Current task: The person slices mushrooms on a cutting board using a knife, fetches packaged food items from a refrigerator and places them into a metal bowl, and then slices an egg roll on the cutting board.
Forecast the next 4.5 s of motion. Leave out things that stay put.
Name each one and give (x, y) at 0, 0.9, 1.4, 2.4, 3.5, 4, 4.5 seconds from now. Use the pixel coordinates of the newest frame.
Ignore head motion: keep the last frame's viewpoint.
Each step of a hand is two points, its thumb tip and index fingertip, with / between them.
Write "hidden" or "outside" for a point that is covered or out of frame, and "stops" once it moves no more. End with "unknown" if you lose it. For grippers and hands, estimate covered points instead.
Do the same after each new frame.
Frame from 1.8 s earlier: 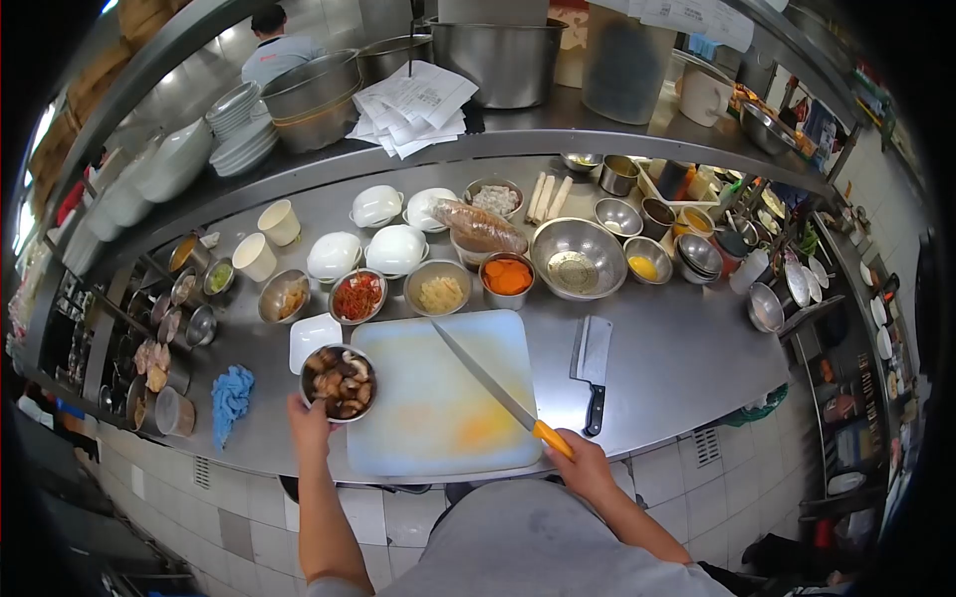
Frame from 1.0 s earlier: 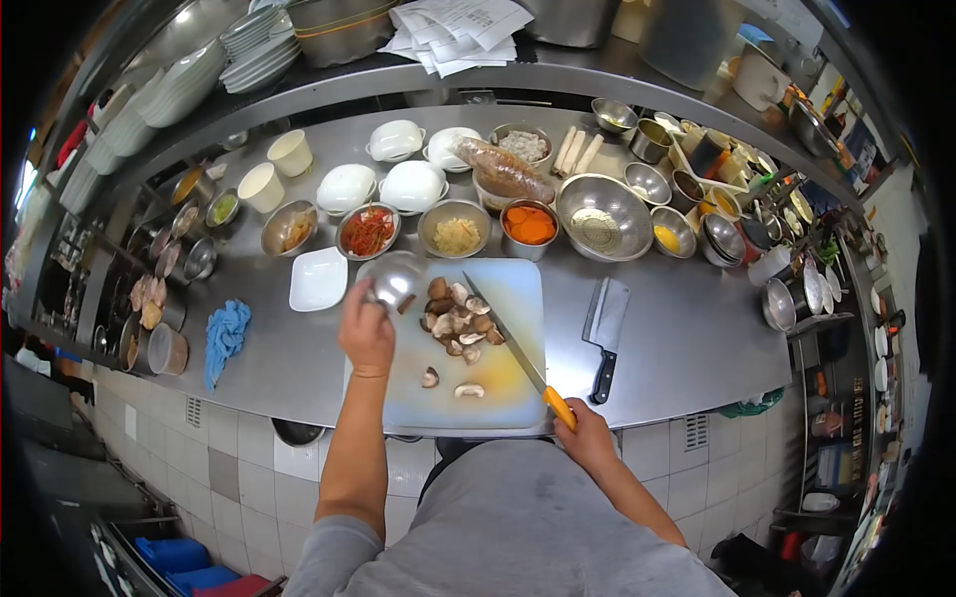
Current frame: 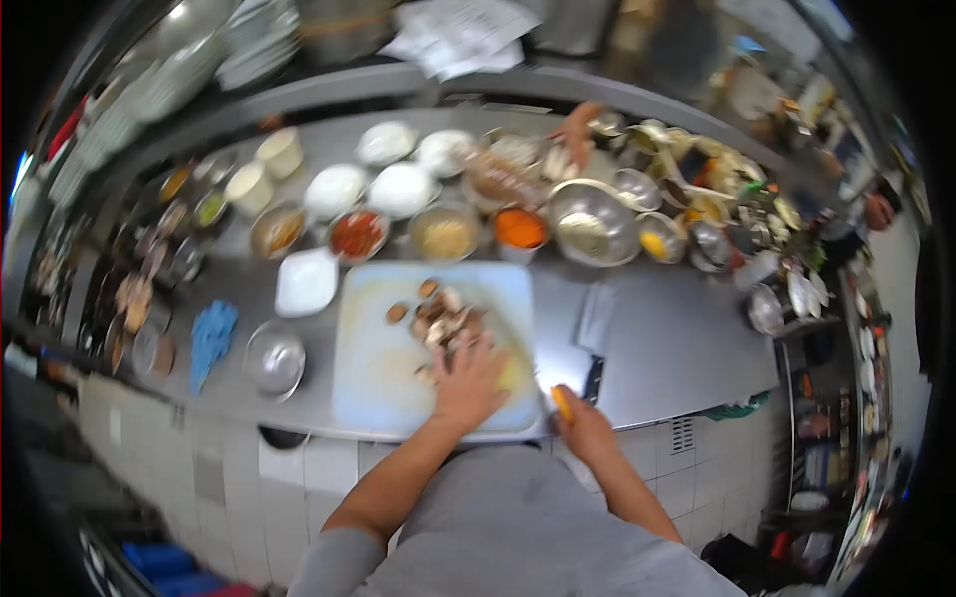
long knife with yellow handle: (547, 376) (540, 364) (543, 361) (540, 361) (538, 383) (517, 372) (522, 380)
pile of brown mushrooms: (447, 327) (401, 327) stops
brown mushroom piece: hidden (460, 311) (497, 340) (492, 342) stops
left hand: (505, 391)/(501, 350) (432, 355)/(429, 334) (505, 346)/(499, 328) (493, 340)/(490, 333) (483, 349)/(484, 339) (485, 348)/(486, 338) (486, 356)/(494, 339)
right hand: (557, 417)/(560, 386) (572, 425)/(575, 399) (573, 421)/(572, 385) (571, 413)/(571, 381) (588, 438)/(573, 404) (556, 424)/(543, 390) (572, 435)/(546, 397)

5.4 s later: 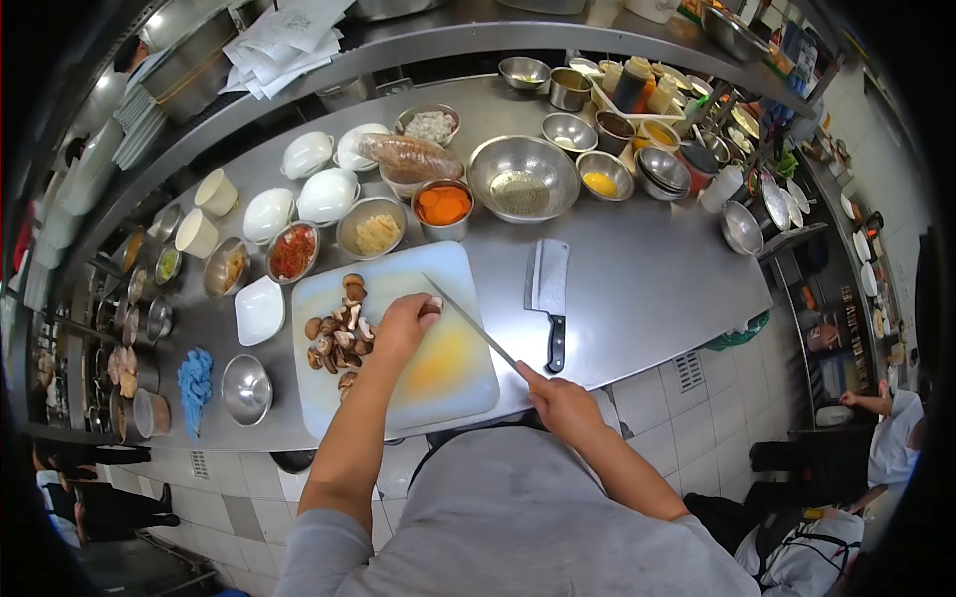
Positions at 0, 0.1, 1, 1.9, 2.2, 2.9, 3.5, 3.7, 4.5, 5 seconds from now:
long knife with yellow handle: (488, 339) (486, 341) (496, 356) (470, 362) (465, 358) (465, 366) (485, 387) (480, 382) (504, 348) (484, 354)
brown mushroom piece: (433, 304) (431, 304) (443, 322) stops
brown mushroom piece: hidden hidden (378, 334) (425, 342) (422, 346) (421, 346) (421, 350) (418, 339) stops
left hand: (436, 318)/(427, 293) (433, 308)/(428, 290) (444, 334)/(441, 312) (420, 344)/(418, 335) (420, 343)/(419, 335) (419, 347)/(418, 338) (415, 358)/(413, 351) (421, 357)/(422, 342) (405, 343)/(396, 314) (423, 338)/(417, 326)
right hand: (533, 392)/(522, 358) (531, 397)/(519, 363) (543, 412)/(532, 379) (510, 400)/(500, 368) (505, 390)/(493, 361) (513, 405)/(500, 374) (546, 428)/(529, 399) (532, 417)/(513, 388) (560, 405)/(544, 375) (537, 409)/(521, 377)

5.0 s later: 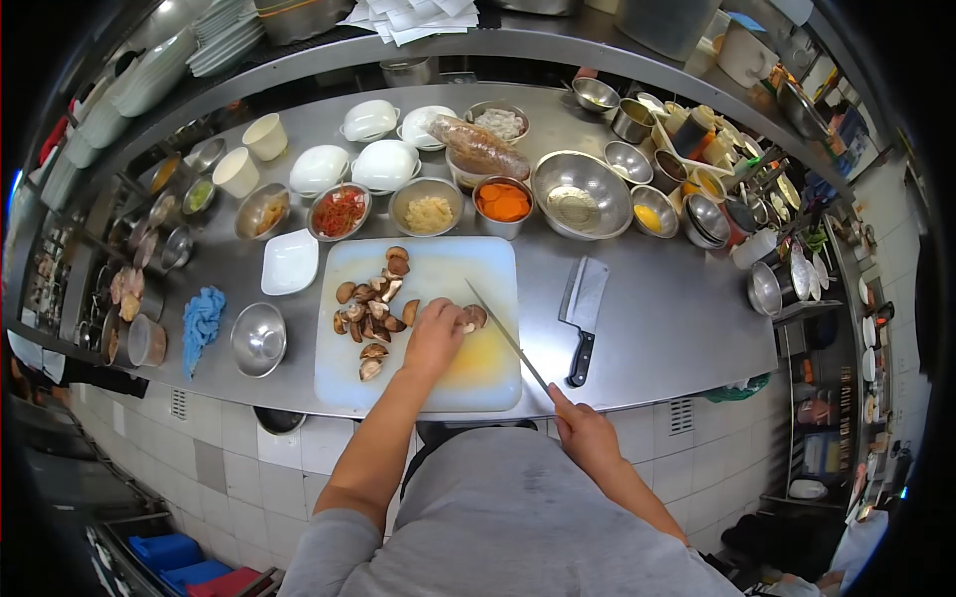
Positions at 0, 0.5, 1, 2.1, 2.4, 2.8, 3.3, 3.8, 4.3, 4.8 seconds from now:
long knife with yellow handle: (520, 354) (524, 355) (485, 359) (495, 365) (495, 366) (509, 383) (504, 392) (471, 378) (474, 380) (467, 367)
brown mushroom piece: (411, 310) (412, 311) (453, 356) (450, 340) (447, 341) (447, 337) (432, 338) (414, 337) (432, 346) (421, 335)
left hand: (461, 326)/(459, 313) (455, 325)/(453, 309) (452, 351)/(444, 338) (447, 341)/(446, 332) (443, 341)/(442, 334) (443, 340)/(441, 336) (427, 341)/(426, 337) (411, 339)/(411, 337) (425, 342)/(421, 338) (422, 331)/(417, 327)
right hand: (559, 417)/(551, 384) (560, 415)/(557, 379) (525, 407)/(520, 372) (531, 403)/(524, 372) (537, 404)/(526, 375) (550, 421)/(539, 391) (542, 426)/(532, 393) (509, 420)/(500, 383) (546, 435)/(504, 401) (519, 415)/(498, 374)

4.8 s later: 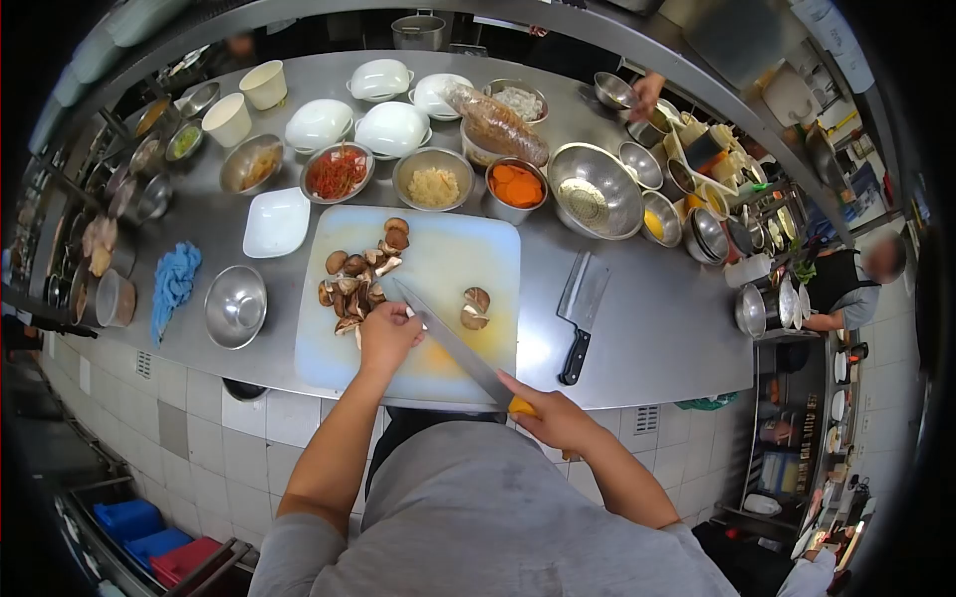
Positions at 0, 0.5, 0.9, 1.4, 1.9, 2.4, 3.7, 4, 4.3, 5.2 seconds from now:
long knife with yellow handle: (468, 360) (501, 350) (496, 374) (484, 374) (495, 382) (543, 350) (534, 357) (533, 355) (534, 340) (521, 333)
brown mushroom piece: (414, 316) (429, 306) (430, 311) (426, 316) (434, 311) (444, 313) (469, 303) hidden hidden hidden
left hand: (419, 314)/(412, 309) (433, 311)/(418, 300) (429, 306)/(422, 305) (420, 313)/(420, 314) (422, 310)/(421, 308) (443, 325)/(442, 292) (472, 304)/(472, 293) (476, 301)/(480, 295) stops
right hand: (518, 414)/(500, 370) (545, 414)/(536, 370) (543, 429)/(528, 387) (551, 441)/(517, 398) (553, 439)/(527, 396) (577, 419)/(573, 379) (568, 425)/(562, 387) (565, 422)/(560, 382) (571, 400)/(562, 363) (565, 396)/(550, 354)

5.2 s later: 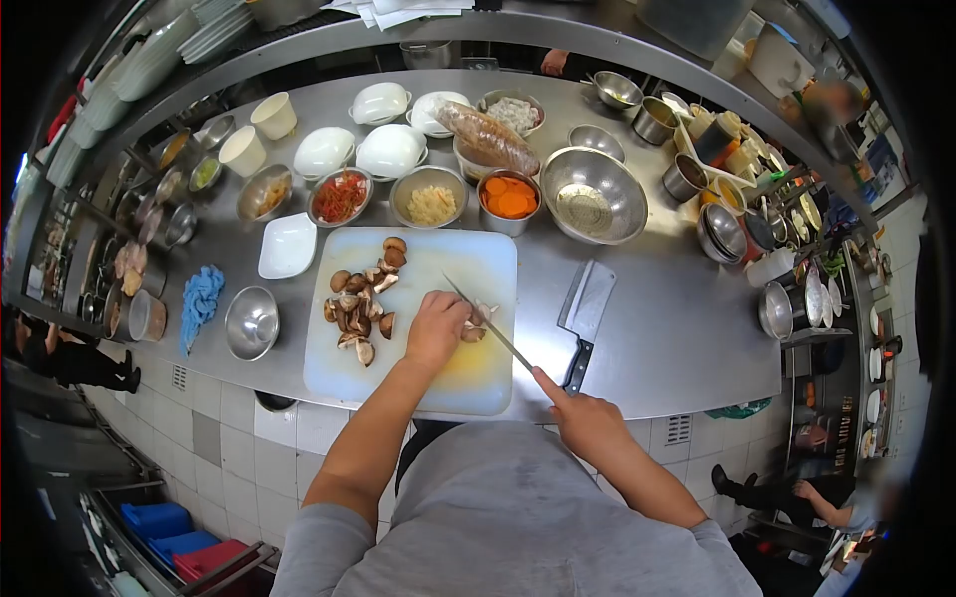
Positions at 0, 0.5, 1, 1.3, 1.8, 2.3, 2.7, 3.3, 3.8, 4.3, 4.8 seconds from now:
long knife with yellow handle: (508, 345) (497, 337) (496, 343) (496, 340) (498, 332) (499, 339) (497, 336) (501, 339) (490, 331) stops
left hand: (465, 316)/(469, 310) (464, 315)/(466, 308) (462, 316)/(463, 308) (450, 315)/(449, 305) (450, 308)/(453, 295) (455, 306)/(458, 298) (458, 313)/(460, 303) (448, 308)/(457, 303) stops
right hand: (553, 408)/(538, 366) (542, 400)/(527, 359) (539, 405)/(525, 364) (537, 401)/(526, 358) stops

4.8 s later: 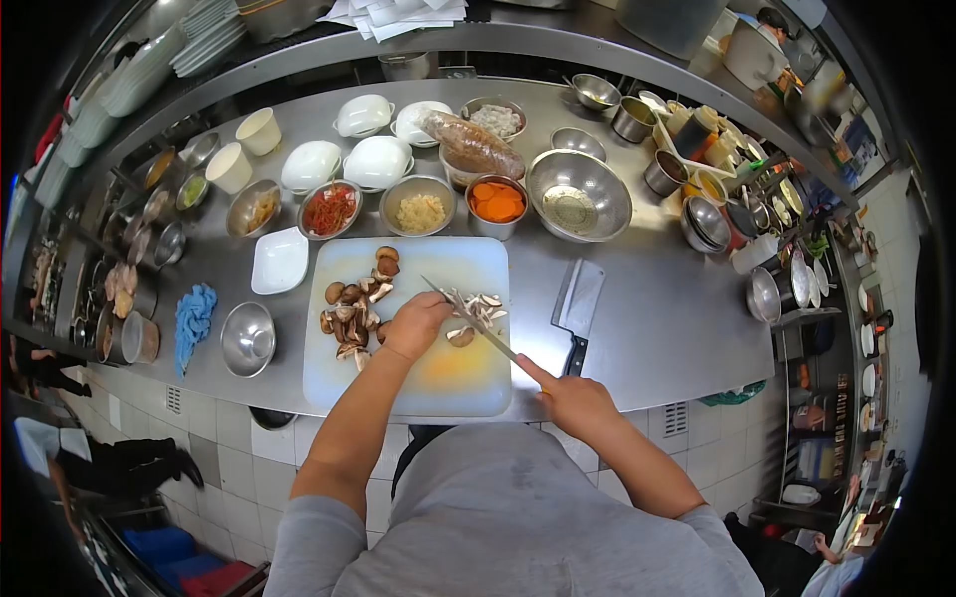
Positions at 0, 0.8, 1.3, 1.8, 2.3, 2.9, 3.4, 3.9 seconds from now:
long knife with yellow handle: (488, 336) (493, 345) (498, 350) (502, 350) (491, 349) (483, 350) (478, 351) (485, 347)
brown mushroom piece: (460, 336) (460, 334) (447, 316) stops
left hand: (441, 314)/(451, 310) (459, 336)/(460, 324) (439, 324)/(443, 305) (434, 312)/(444, 302) (443, 316)/(445, 310) (441, 315)/(440, 309) stops
right hand: (544, 395)/(524, 353) (537, 398)/(522, 358) (544, 406)/(529, 366) (551, 408)/(529, 365) (539, 418)/(525, 371) unknown

